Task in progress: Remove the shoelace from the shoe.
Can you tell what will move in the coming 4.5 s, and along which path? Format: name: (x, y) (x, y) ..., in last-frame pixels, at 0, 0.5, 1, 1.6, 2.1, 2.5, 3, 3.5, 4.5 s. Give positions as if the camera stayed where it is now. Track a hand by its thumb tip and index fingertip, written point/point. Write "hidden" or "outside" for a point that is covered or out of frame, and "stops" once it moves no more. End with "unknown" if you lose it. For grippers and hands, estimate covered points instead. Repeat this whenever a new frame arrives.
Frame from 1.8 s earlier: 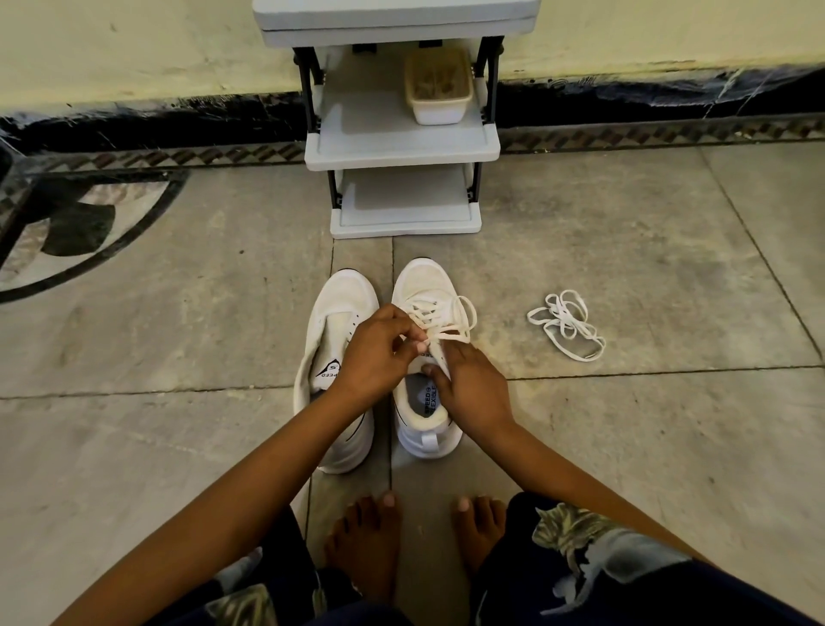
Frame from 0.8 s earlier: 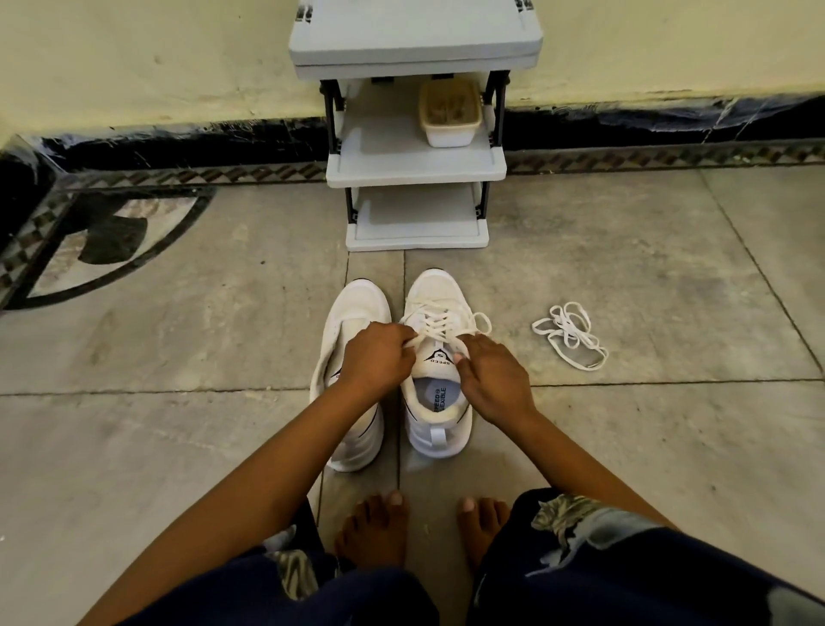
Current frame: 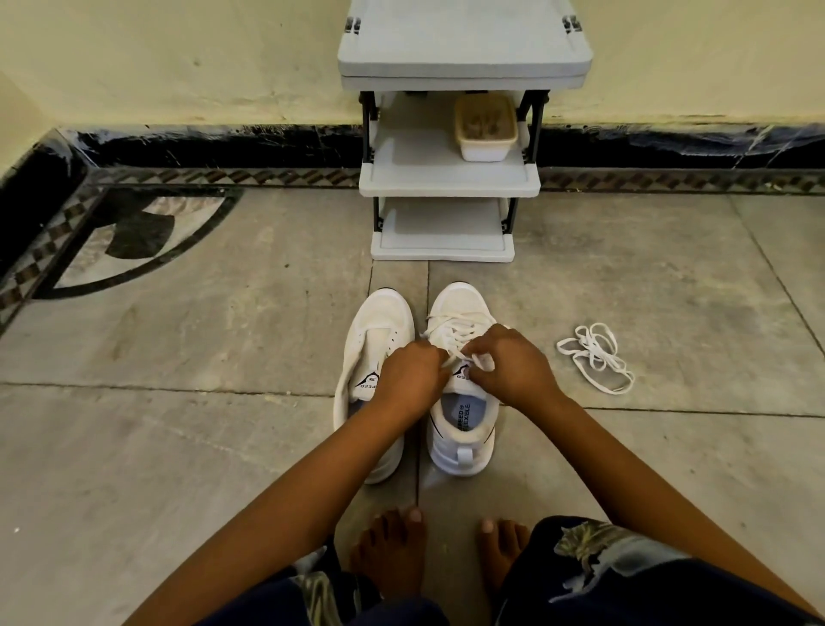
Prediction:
right hand: (469, 362)/(465, 347) (452, 343)/(449, 338) (456, 341)/(457, 333) (472, 351)/(471, 344) (467, 371)/(466, 348) (447, 289)/(446, 289) (448, 310)/(455, 315) (466, 347)/(468, 342) (463, 370)/(481, 349)

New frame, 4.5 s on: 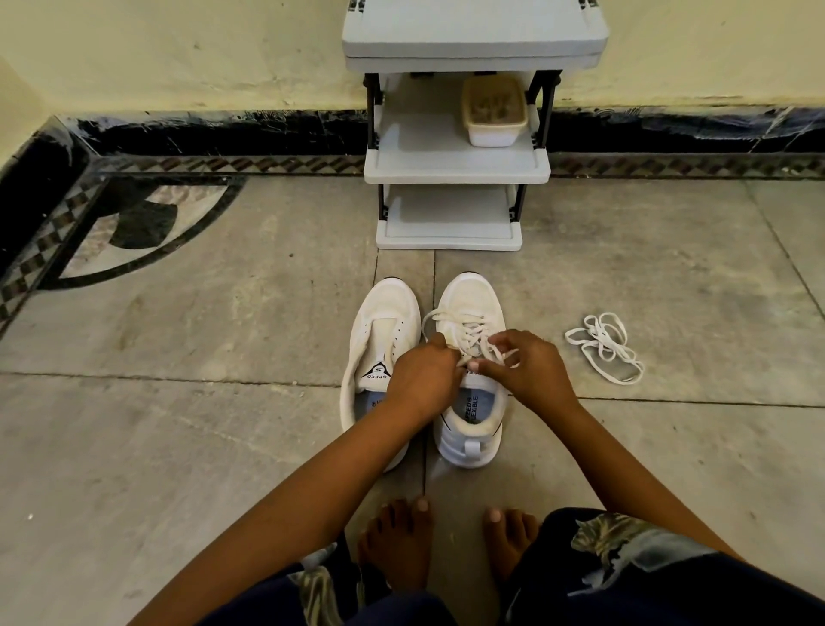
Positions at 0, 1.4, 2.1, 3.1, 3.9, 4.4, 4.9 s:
white shoelace: (472, 336) (473, 324) (476, 327) (487, 322) (473, 328) (484, 329) (492, 316)
left hand: (462, 362)/(456, 350) (458, 363)/(451, 357) (461, 352)/(468, 331) (494, 319)/(492, 329) (470, 338)/(466, 324) (471, 336)/(473, 341) (506, 297)/(511, 308)
right hand: (470, 361)/(489, 339) (492, 289)/(491, 279) (471, 378)/(485, 332) (469, 371)/(485, 330) stops

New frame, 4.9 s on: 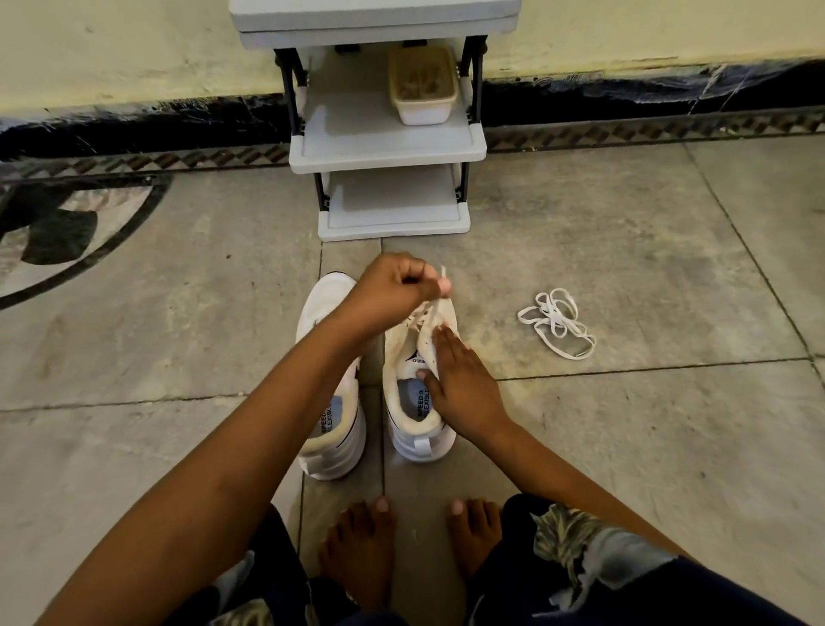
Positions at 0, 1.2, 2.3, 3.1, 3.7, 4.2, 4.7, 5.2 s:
white shoelace: (429, 307) (430, 321) (433, 303) (415, 320) (415, 330) (401, 319) (411, 309) (409, 322)
left hand: (443, 286)/(448, 297) (415, 329)/(417, 317) (451, 251)/(453, 268) (389, 346)/(384, 345) (397, 348)/(388, 347) (397, 347)/(391, 339) (401, 345)/(389, 350) (396, 348)/(392, 341)
right hand: (418, 364)/(435, 320) (415, 369)/(428, 327) (411, 371)/(427, 324) (436, 342)/(428, 315) (421, 346)/(420, 323) (400, 323)/(401, 315) (401, 277)/(405, 283) (412, 325)/(418, 322)

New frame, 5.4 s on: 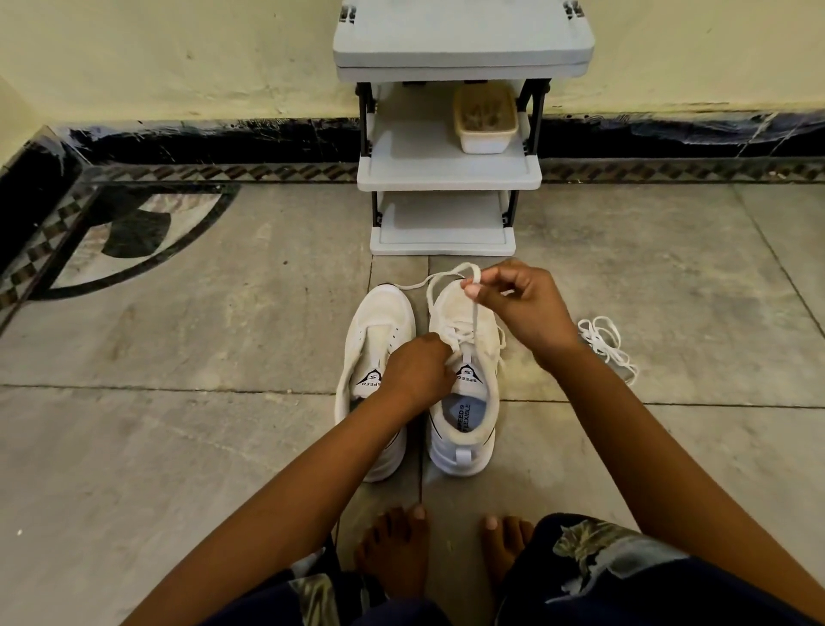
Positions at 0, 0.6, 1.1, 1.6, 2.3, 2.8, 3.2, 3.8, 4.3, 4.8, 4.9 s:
white shoelace: (467, 310) (460, 330) (460, 337) (465, 327) (469, 331) (472, 331) (472, 335) (459, 334) (465, 324) (478, 334) (473, 324)
left hand: (450, 357)/(438, 357) (447, 358)/(439, 356) (450, 357)/(441, 356) (447, 362)/(439, 359) (456, 356)/(464, 331) (463, 347)/(457, 342) (463, 348)/(460, 344) (463, 343)/(462, 333) (473, 304)/(480, 304) (468, 328)/(465, 339) (487, 307)/(490, 319)
right hand: (462, 291)/(460, 281) (458, 315)/(449, 319) (469, 344)/(469, 337) (479, 307)/(508, 270) (453, 384)/(484, 335) (456, 380)/(481, 335) (454, 381)/(483, 337) (451, 380)/(481, 337) stops

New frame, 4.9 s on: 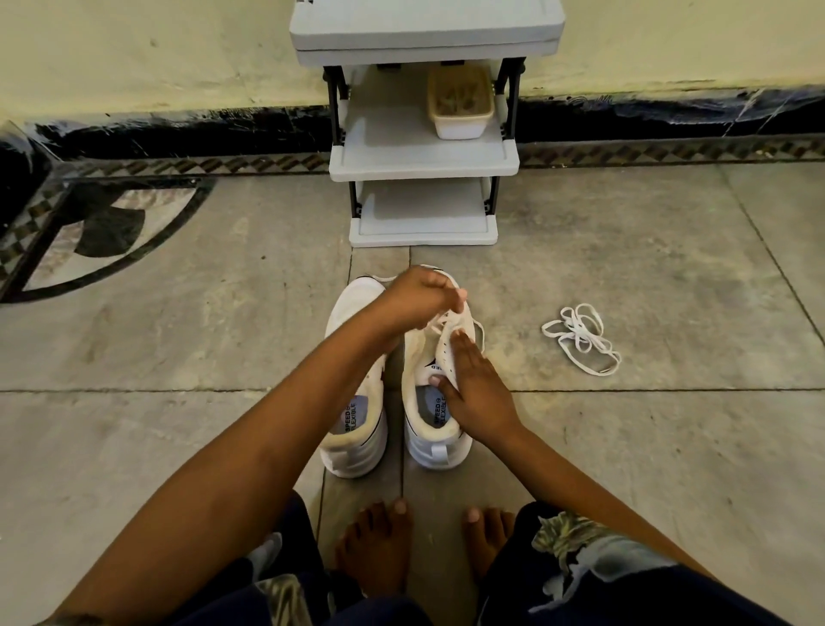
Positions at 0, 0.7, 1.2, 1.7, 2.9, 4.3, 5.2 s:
white shoelace: (447, 316) (454, 322) (456, 323) (460, 334) (451, 331) (443, 323) (437, 326)
left hand: (461, 298)/(464, 311) (435, 333)/(435, 332) (437, 338)/(433, 328) (457, 304)/(451, 297) (430, 342)/(427, 326) (418, 353)/(410, 352) (419, 341)/(417, 342)
right hand: (430, 371)/(455, 325) (430, 370)/(453, 326) (430, 371)/(456, 327) (431, 374)/(448, 330) (431, 369)/(459, 324) (454, 343)/(463, 325) (438, 329)/(446, 324)

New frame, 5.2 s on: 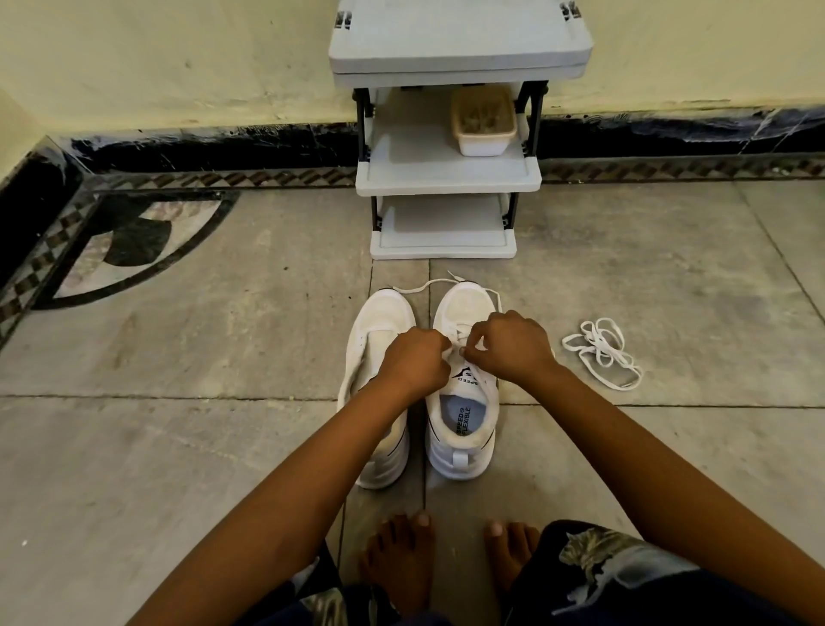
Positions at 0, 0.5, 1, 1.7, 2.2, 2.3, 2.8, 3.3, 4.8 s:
white shoelace: (460, 338) (462, 334) (463, 328) (475, 320) (463, 333) (459, 333) (463, 341) (474, 302) (480, 341)
right hand: (461, 341)/(468, 336) (464, 338)/(469, 340) (450, 301)/(451, 307) (472, 294)/(475, 298) (472, 335)/(474, 329) (461, 335)/(463, 340) (457, 353)/(468, 344) (468, 283)/(467, 288) (478, 352)/(496, 340)

